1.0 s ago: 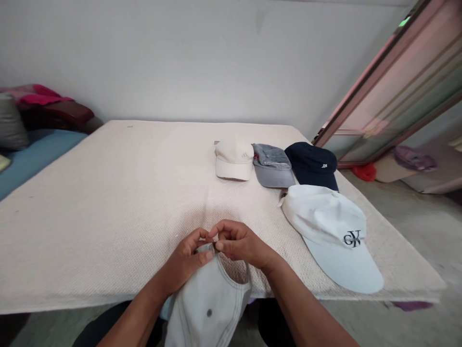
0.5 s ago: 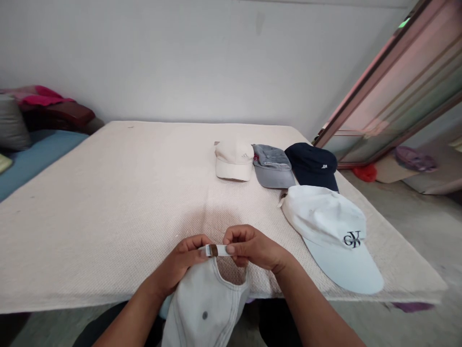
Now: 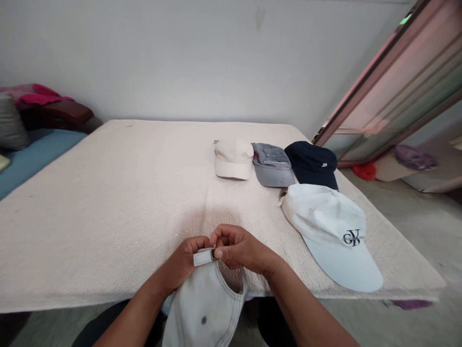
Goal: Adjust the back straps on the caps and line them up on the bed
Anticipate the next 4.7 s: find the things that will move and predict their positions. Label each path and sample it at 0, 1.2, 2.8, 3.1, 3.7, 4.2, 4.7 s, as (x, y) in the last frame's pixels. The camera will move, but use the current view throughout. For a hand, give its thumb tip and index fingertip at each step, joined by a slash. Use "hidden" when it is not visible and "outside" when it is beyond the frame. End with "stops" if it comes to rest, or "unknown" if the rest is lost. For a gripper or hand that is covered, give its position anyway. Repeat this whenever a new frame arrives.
white cap with polo player logo: (204, 306) (207, 303) (252, 229) (252, 232) (255, 227) (256, 229) (255, 231)
left hand: (220, 261)/(214, 260) (216, 254)/(217, 251) (236, 217)/(235, 211) (238, 229)/(236, 223) (233, 228)/(231, 225) (241, 227)/(237, 225) (233, 235)/(232, 239)
right hand: (216, 253)/(215, 244) (212, 251)/(215, 243) (272, 198)/(268, 193) (269, 214)/(265, 202) (279, 214)/(272, 202) (277, 214)/(270, 204) (277, 216)/(269, 212)

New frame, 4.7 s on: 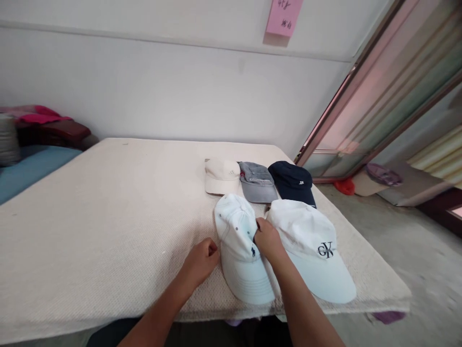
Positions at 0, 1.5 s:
white cap with polo player logo: (240, 246) (221, 252)
left hand: (218, 251)/(218, 254) (138, 254)/(75, 218)
right hand: (261, 230)/(253, 227) (205, 231)/(228, 192)

